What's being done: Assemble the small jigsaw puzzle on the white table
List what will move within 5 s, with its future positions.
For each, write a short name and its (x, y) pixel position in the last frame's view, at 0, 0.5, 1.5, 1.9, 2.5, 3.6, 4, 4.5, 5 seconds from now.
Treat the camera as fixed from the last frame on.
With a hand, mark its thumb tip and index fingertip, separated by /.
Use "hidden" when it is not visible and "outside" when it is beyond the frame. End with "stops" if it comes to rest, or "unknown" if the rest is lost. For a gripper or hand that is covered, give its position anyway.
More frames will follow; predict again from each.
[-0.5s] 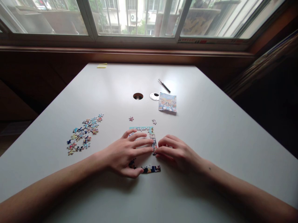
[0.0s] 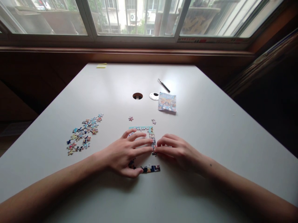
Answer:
pale pink jigsaw edge piece: (154, 121) (154, 121) (154, 121) (154, 121) (154, 121) (154, 121) (154, 121) (154, 121) (159, 127)
left hand: (140, 170)/(156, 149) (141, 172)/(156, 152) (133, 159)/(137, 135) (130, 167)/(135, 138) (129, 165)/(134, 138) (128, 122)/(134, 118) (130, 119)/(130, 120) stops
right hand: (161, 154)/(154, 153) (160, 154)/(155, 153) (157, 146)/(153, 135) (155, 149)/(152, 138) (155, 150)/(151, 138) (161, 138)/(158, 135) (163, 131)/(160, 126) (161, 122)/(155, 122) (162, 127)/(163, 127)

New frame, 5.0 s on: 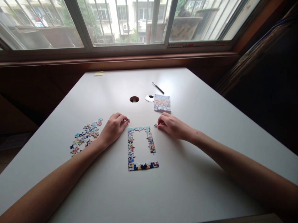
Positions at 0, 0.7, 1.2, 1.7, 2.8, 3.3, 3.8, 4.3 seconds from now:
pale pink jigsaw edge piece: (156, 126) (155, 156) (154, 155) (155, 155) (153, 155) (154, 155) hidden hidden
reddish pink jigsaw edge piece: (128, 120) (128, 120) (128, 120) (128, 120) (128, 121) (127, 121) (154, 157) hidden
left hand: (128, 122)/(129, 121) (144, 159)/(154, 154) (145, 161)/(154, 156) (145, 163)/(154, 157) (128, 122)/(131, 120) (127, 121)/(127, 122) (155, 159)/(155, 158) (156, 160)/(155, 160)
right hand: (159, 125)/(159, 126) (156, 154)/(156, 154) (156, 154)/(157, 156) (158, 155)/(160, 158) (159, 153)/(157, 154) (160, 149)/(158, 150) (159, 155)/(157, 155) (159, 155)/(157, 156)

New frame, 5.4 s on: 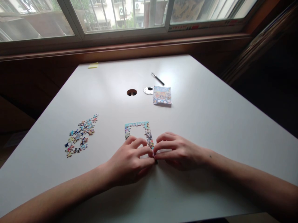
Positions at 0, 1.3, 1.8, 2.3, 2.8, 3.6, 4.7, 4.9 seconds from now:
pile of loose jigsaw pieces: (81, 135) (81, 135) (81, 135) (81, 135) (81, 135) (86, 130) (103, 119) (102, 120)
left hand: (151, 163)/(155, 162) (150, 161)/(152, 161) (133, 151)/(132, 134) (131, 165)/(132, 133) (132, 165)/(133, 133) (99, 134)/(96, 117) (115, 128)/(115, 127) (115, 126)/(114, 123)
right hand: (165, 157)/(156, 160) (162, 157)/(157, 161) (162, 153)/(154, 154) (154, 160)/(149, 137) (154, 159)/(149, 137) (154, 152)/(148, 128) stops

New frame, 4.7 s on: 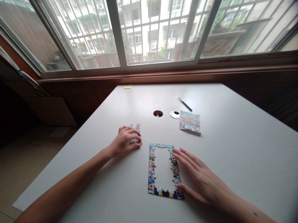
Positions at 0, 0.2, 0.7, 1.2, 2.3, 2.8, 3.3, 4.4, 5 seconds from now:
left hand: (140, 145)/(140, 144) (141, 143)/(141, 140) (128, 139)/(130, 139) (134, 141)/(135, 141) (120, 134)/(124, 132) (127, 138)/(128, 137) (123, 136)/(123, 136) (116, 139)/(121, 140) (124, 149)/(131, 147)

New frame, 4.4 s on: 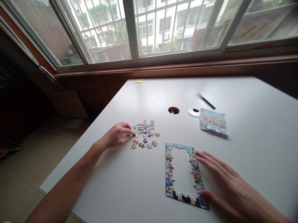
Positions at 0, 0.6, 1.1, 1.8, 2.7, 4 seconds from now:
left hand: (130, 135)/(135, 136) (138, 146)/(146, 145) (132, 133)/(139, 130) (130, 130)/(134, 130) (134, 136)/(143, 135) (149, 132)/(155, 129)

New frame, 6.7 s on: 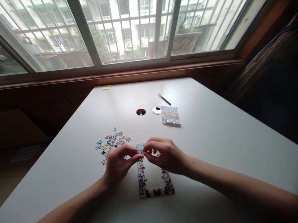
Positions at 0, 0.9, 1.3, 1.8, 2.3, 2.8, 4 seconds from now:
light blue inner jigsaw piece: (141, 152) (145, 147) (145, 147) stops
left hand: (141, 157)/(137, 153) (136, 154)/(142, 154) (135, 155)/(141, 154) (140, 152)/(143, 149) (139, 151)/(143, 151) (139, 150)/(141, 151) (137, 153)/(142, 153)
right hand: (146, 153)/(145, 155) (149, 147)/(148, 148) (149, 147)/(148, 148) (145, 150)/(144, 150) (145, 150)/(142, 149) (145, 151)/(143, 149) (147, 150)/(146, 147)

